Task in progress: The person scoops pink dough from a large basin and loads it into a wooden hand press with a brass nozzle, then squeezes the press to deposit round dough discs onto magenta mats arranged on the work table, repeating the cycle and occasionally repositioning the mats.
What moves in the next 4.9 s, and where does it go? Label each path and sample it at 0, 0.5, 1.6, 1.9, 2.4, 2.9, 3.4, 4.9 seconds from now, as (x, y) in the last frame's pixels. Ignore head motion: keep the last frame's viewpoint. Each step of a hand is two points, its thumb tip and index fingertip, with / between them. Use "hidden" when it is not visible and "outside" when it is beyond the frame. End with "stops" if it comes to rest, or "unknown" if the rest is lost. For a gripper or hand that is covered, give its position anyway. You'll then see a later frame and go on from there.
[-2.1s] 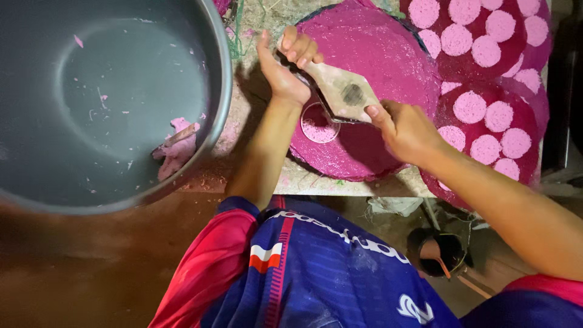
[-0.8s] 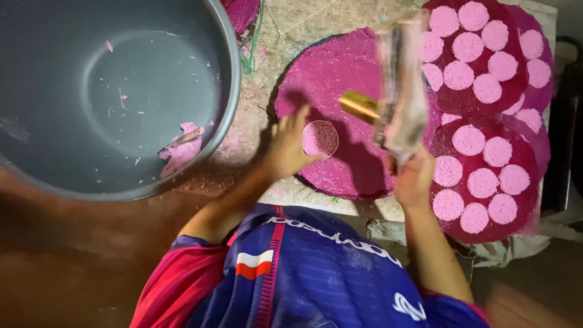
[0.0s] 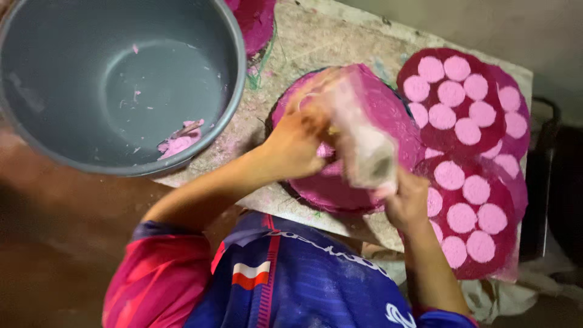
wooden hand press with brass nozzle: (363, 146) (195, 233) (16, 99) (18, 103) (25, 90) (14, 86) (69, 89) (21, 71)
dough-covered wooden spatula: (185, 130) (185, 130) (153, 121) (195, 96) (170, 134) (132, 147) (95, 97) (106, 79)
lump of pink dough: (179, 146) (179, 146) (179, 146) (179, 146) (174, 145) (134, 144) (149, 141) (149, 141)
left hand: (332, 171)/(348, 109) (192, 223)/(213, 206) (18, 89)/(7, 74) (22, 89)/(0, 72) (29, 90)/(1, 68) (27, 91)/outside (88, 111)/(63, 68) (29, 85)/outside
right hand: (372, 194)/(382, 175) (235, 224)/(255, 197) (167, 115)/(169, 114) (200, 85)/(204, 88) (168, 130)/(175, 132) (115, 137)/(112, 131) (66, 99)/(64, 86) (68, 80)/(68, 69)

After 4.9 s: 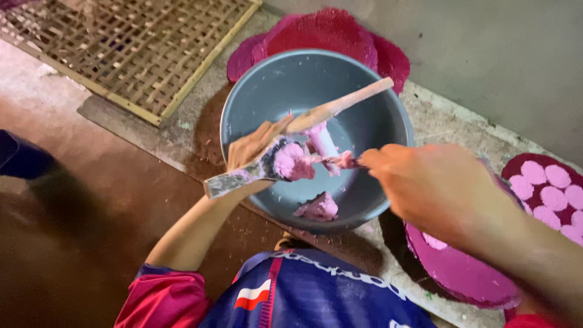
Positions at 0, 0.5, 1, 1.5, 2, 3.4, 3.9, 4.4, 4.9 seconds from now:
wooden hand press with brass nozzle: (291, 150) (259, 123) (278, 123) (246, 100) (454, 235) (554, 281) outside (566, 287) (503, 263)
white plastic ring: (438, 194) (438, 194) (438, 194) (438, 194) (438, 194) (438, 194) (438, 194) (441, 229) (458, 224)
dough-covered wooden spatula: (337, 162) (333, 144) (321, 136) (316, 194) (311, 189) stops
round magenta mat: (466, 239) (466, 239) (466, 239) (466, 239) (466, 239) (466, 239) (471, 233) (491, 227) (491, 227)
left hand: (290, 160)/(288, 116) (281, 138)/(273, 110) (286, 140)/(281, 115) (260, 123)/(257, 103) (417, 252)/(434, 225) (421, 171)/(426, 156) (421, 219)/(409, 199) (430, 252)/(443, 242) (467, 181)/(506, 181)
right hand: (387, 184)/(380, 173) (371, 176)/(363, 155) (333, 163)/(329, 145) (345, 200)/(340, 196) (577, 238)/(537, 162) outside/(538, 307) outside/(540, 293) outside/(527, 290) (537, 289)/(478, 293)

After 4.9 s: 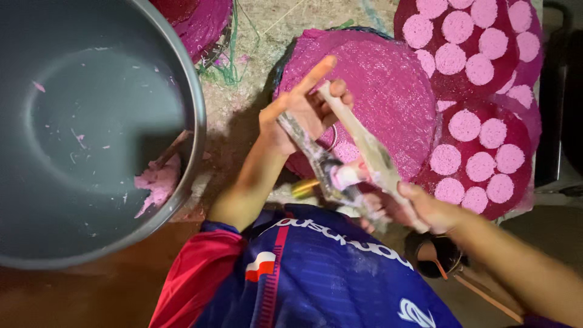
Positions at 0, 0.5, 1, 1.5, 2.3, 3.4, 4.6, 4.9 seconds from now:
wooden hand press with brass nozzle: (353, 171) (335, 111) (345, 107) (335, 116) (351, 113) (443, 151) (343, 76) (336, 60)
white plastic ring: (322, 137) (322, 137) (322, 137) (322, 137) (322, 137) (323, 104) (323, 93) (323, 93)
left hand: (279, 96)/(329, 69) (251, 52)/(267, 53) (267, 46)/(286, 51) (270, 53)/(282, 59) (299, 74)/(310, 71) (321, 129)/(318, 66) (265, 16)/(285, 35) outside/(276, 12)
right hand: (395, 179)/(355, 194) (368, 130)/(365, 162) (371, 125)/(372, 144) (364, 131)/(366, 163) (380, 151)/(363, 130) (460, 200)/(421, 157) (366, 86)/(378, 111) (359, 78)/(363, 84)

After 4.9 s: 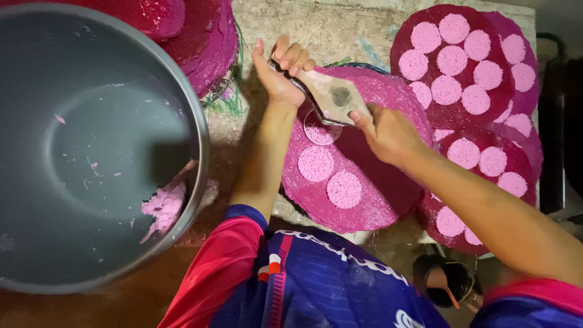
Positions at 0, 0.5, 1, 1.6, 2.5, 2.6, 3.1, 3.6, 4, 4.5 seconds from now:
wooden hand press with brass nozzle: (332, 97) (338, 94) (332, 100) (477, 174) (421, 308) (406, 314) outside outside (15, 252) (22, 239)
white plastic ring: (322, 127) (322, 127) (322, 127) (324, 119) (354, 91) stops
dough-covered wooden spatula: (182, 174) (182, 174) (182, 174) (182, 174) (182, 174) (182, 174) (182, 174) (148, 194) (172, 154) (153, 198)
lump of pink dough: (164, 207) (164, 207) (164, 207) (164, 207) (164, 207) (164, 207) (164, 207) (164, 207) (164, 207) (149, 211)
left hand: (254, 33)/(276, 55) (265, 39)/(283, 56) (262, 40)/(288, 42) (339, 137)/(311, 88) (396, 326)/(411, 295) outside/(385, 294) outside (25, 256)/(14, 240) (24, 235)/outside (33, 230)/outside
right hand: (354, 114)/(360, 117) (361, 106)/(373, 124) (356, 117)/(361, 125) (485, 221)/(453, 190) outside/(477, 282) outside/(456, 292) (320, 321)/(323, 291) (169, 193)/(149, 167) (187, 151)/(190, 148) (167, 197)/(176, 192)

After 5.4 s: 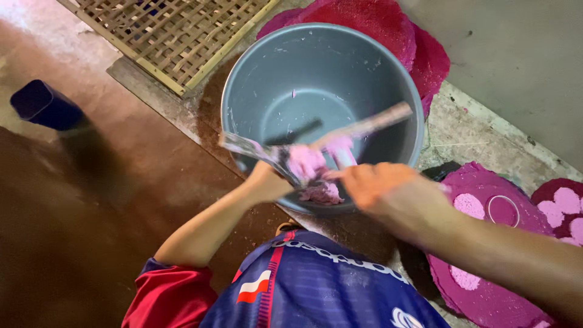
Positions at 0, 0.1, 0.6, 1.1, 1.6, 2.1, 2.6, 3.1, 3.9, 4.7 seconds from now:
wooden hand press with brass nozzle: (305, 159) (291, 139) (310, 159) (307, 150) (311, 153) (301, 142) (273, 105) (272, 95) (450, 238) outside
dough-covered wooden spatula: (330, 175) (341, 162) (325, 177) (323, 169) (320, 171) (310, 159) (297, 134) (298, 132) (338, 198) (338, 198)
left hand: (310, 176)/(308, 173) (297, 158)/(292, 157) (311, 174)/(321, 140) (307, 156)/(313, 129) (319, 164)/(322, 149) (306, 163)/(311, 122) (282, 116)/(274, 91) (281, 103)/(251, 64) (401, 254)/(414, 227) outside/(537, 321)
right hand: (365, 192)/(358, 180) (390, 191)/(371, 173) (342, 186)/(332, 168) (352, 183)/(348, 174) (338, 176)/(335, 161) (336, 171)/(334, 157) (315, 161)/(310, 133) (316, 158)/(312, 134) (560, 257)/(512, 194) outside

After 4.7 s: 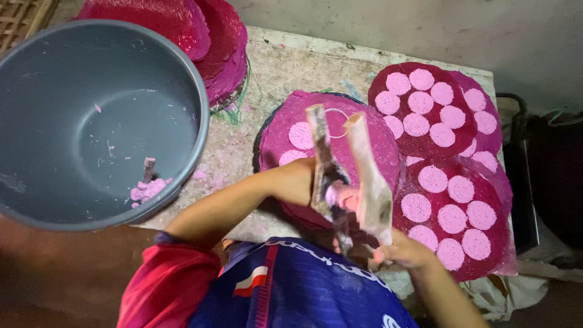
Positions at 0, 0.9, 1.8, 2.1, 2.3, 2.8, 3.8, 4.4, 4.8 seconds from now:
wooden hand press with brass nozzle: (351, 193) (379, 182) (295, 186) (315, 151) (296, 138) (300, 138) (299, 135) (339, 137) (363, 144)
white plastic ring: (334, 123) (334, 123) (334, 123) (334, 123) (334, 123) (334, 123) (334, 123) (290, 171) (288, 136)
round magenta mat: (330, 159) (320, 157) (303, 132) stops
left hand: (328, 209)/(340, 189) (258, 157)/(244, 134) (235, 116)/(283, 101) (252, 102)/(262, 96) (238, 93)/(247, 93) (245, 95)/(257, 95) (244, 81)/(255, 85) (280, 188)/(283, 150) (285, 157)/(284, 114)
right hand: (380, 255)/(342, 228) (356, 227)/(354, 207) (337, 200)/(303, 232) (353, 162)/(348, 188) (325, 150)/(335, 190) (321, 147)/(338, 181) (318, 146)/(327, 177) (364, 165)/(335, 152) (383, 173)/(349, 166)

